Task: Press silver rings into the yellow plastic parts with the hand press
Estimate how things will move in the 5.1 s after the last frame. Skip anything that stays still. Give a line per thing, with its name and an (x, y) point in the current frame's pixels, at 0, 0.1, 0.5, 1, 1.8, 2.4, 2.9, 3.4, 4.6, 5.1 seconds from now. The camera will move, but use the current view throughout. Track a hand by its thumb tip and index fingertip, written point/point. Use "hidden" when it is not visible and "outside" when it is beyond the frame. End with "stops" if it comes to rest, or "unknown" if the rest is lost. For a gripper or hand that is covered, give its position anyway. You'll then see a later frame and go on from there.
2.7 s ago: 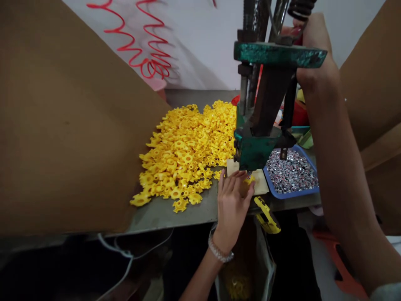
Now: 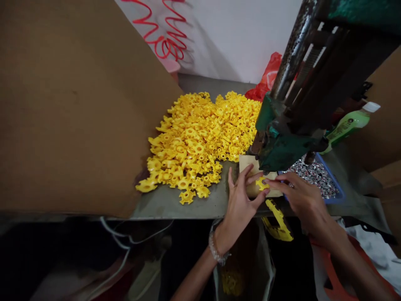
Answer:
black press lever with red knob: (353, 67) (353, 67) (353, 67) (353, 67) hidden hidden hidden (339, 81) hidden hidden
yellow plastic part: (263, 184) (263, 182) (261, 176) (252, 251) hidden hidden hidden hidden hidden hidden
yellow plastic part: hidden hidden hidden hidden (258, 181) (265, 181) (263, 177) (259, 226) hidden hidden
yellow plastic part: hidden hidden hidden hidden (228, 180) (228, 180) (228, 180) hidden (261, 179) (261, 177)
small silver ring: hidden hidden hidden hidden (283, 178) (266, 181) hidden hidden hidden hidden
left hand: (268, 189)/(256, 166) (268, 187)/(256, 165) (267, 181)/(255, 163) (237, 180)/(244, 165) (265, 189)/(263, 174) (272, 185)/(268, 176) (270, 180)/(264, 171) (241, 187)/(241, 169) (267, 183)/(264, 174) (267, 181)/(264, 173)

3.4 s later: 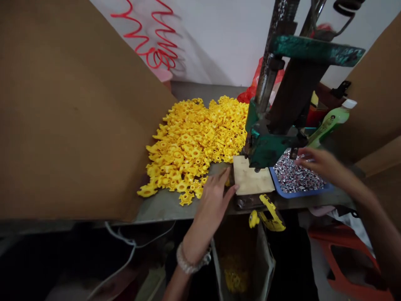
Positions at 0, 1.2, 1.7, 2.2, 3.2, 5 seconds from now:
yellow plastic part: hidden (254, 177) (254, 175) (255, 227) hidden hidden
yellow plastic part: hidden hidden hidden hidden (225, 161) (255, 178)
left hand: (236, 186)/(235, 169) (260, 180)/(257, 172) (260, 179)/(256, 171) (233, 181)/(243, 163) (225, 163)/(227, 157) (260, 179)/(257, 170)
right hand: (300, 159)/(299, 153) (260, 173)/(267, 179) unknown

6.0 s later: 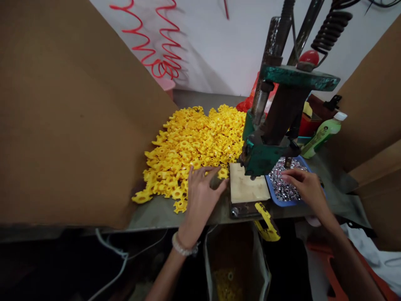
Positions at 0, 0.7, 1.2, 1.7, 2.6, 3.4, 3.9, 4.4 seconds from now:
black press lever with red knob: (299, 109) hidden hidden (305, 105) (305, 105) hidden hidden (348, 96)
yellow plastic part: (223, 173) (249, 187) (251, 181) (245, 222) hidden hidden hidden hidden
yellow plastic part: hidden hidden hidden hidden (235, 184) (253, 188) (251, 182) (258, 228)
left hand: (227, 179)/(224, 170) (255, 193)/(254, 180) (256, 187)/(253, 178) (235, 201)/(231, 185) (243, 188)/(240, 179) (258, 191)/(256, 182) (257, 185)/(255, 181) (245, 203)/(239, 182)
right hand: (280, 177)/(279, 176) (251, 182)/(254, 187) unknown

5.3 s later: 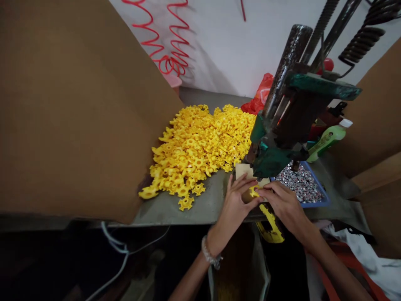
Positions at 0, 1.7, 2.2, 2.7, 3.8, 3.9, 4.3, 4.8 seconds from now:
black press lever with red knob: (315, 110) (307, 112) stops
yellow plastic part: (254, 192) (259, 187) (243, 186) (246, 177) (251, 191) (252, 190) (256, 186) (252, 186)
left hand: (260, 198)/(259, 183) (260, 191)/(256, 182) (247, 188)/(241, 179) (248, 180)/(245, 173) (252, 195)/(253, 182) (253, 195)/(254, 182) (260, 190)/(256, 181) (254, 190)/(254, 182)
right hand: (263, 197)/(255, 194) (325, 42)/(296, 68) unknown

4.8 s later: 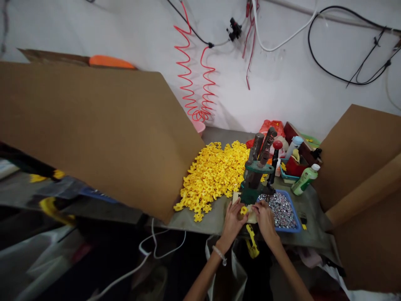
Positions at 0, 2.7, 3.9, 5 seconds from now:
left hand: (246, 213)/(247, 207) (209, 209)/(213, 208) (247, 216)/(246, 203) (248, 213)/(247, 208)
right hand: (256, 207)/(253, 208) (271, 212)/(268, 214) (259, 216)/(254, 212) (284, 122)/(272, 136)

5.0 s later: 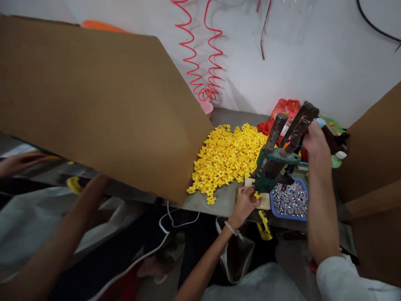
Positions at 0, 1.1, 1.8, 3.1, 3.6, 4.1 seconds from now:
black press lever with red knob: (297, 152) (306, 207) (294, 155) (294, 155) (294, 155) (304, 214)
yellow plastic part: hidden hidden (213, 197) (256, 201) (258, 196) (258, 197)
left hand: (259, 199)/(258, 194) (258, 196)/(258, 188) (216, 198)/(215, 194) (260, 206)/(260, 194) (261, 200)/(259, 193) (261, 199)/(258, 193)
right hand: (316, 97)/(295, 117) (355, 232)/(322, 235) (279, 201)/(278, 198) (264, 206)/(257, 201) (330, 145)/(324, 140) (343, 248)/(319, 261)

